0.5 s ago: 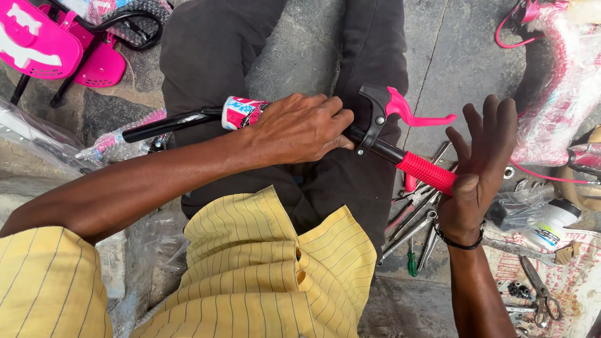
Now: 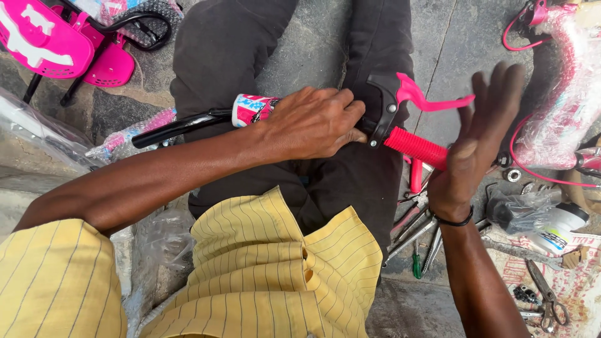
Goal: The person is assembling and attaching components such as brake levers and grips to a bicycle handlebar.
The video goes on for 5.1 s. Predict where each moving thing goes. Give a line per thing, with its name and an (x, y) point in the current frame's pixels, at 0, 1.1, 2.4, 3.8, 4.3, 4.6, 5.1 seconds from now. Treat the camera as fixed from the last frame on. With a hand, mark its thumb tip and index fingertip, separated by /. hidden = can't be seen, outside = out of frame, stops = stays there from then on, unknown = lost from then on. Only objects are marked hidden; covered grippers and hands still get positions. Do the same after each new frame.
black handlebar with printed pad: (286, 115) (288, 113) (280, 105) (284, 141) (288, 121) outside (315, 35)
red ribbed handlebar grip: (416, 147) (416, 151) (411, 137) (411, 167) (402, 150) (406, 171) (312, 131)
pink and black brake lever: hidden hidden hidden (194, 186) (74, 188) outside (54, 58)
left hand: (357, 140)/(348, 114) (356, 140)/(351, 114) (334, 132)/(338, 83) (227, 184)/(226, 165) (62, 199)/(89, 194) outside (118, 106)/(103, 54)
right hand: (465, 145)/(512, 77) (416, 229)/(417, 226) (392, 224)/(401, 233) (382, 219)/(377, 207) (257, 139)/(250, 109) (264, 12)/outside (303, 50)/(329, 14)

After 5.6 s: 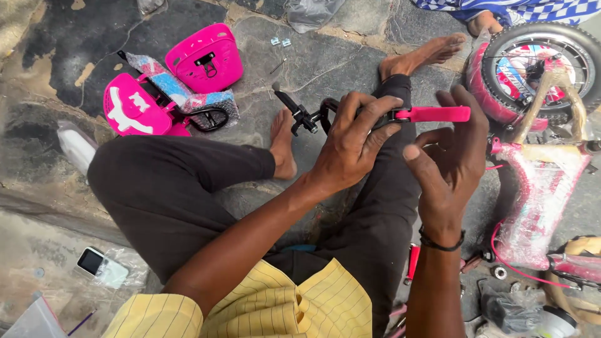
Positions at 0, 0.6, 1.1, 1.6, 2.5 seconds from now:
black handlebar with printed pad: (346, 115) (324, 139) (355, 134) (364, 133) (342, 138)
pink and black brake lever: (413, 115) (423, 146) (445, 152) (436, 126) (437, 140)
red-handled pliers: (408, 297) (408, 297) (408, 297) (408, 297) (483, 241)
left hand: (394, 131)/(395, 103) (381, 161)/(392, 131) (416, 184)/(411, 126) (414, 164)/(401, 126) (410, 174)/(396, 139)
right hand: (410, 146)/(459, 92) (419, 132)/(426, 132) (430, 135)/(435, 134) (545, 220)/(552, 218) (456, 257)/(494, 236)

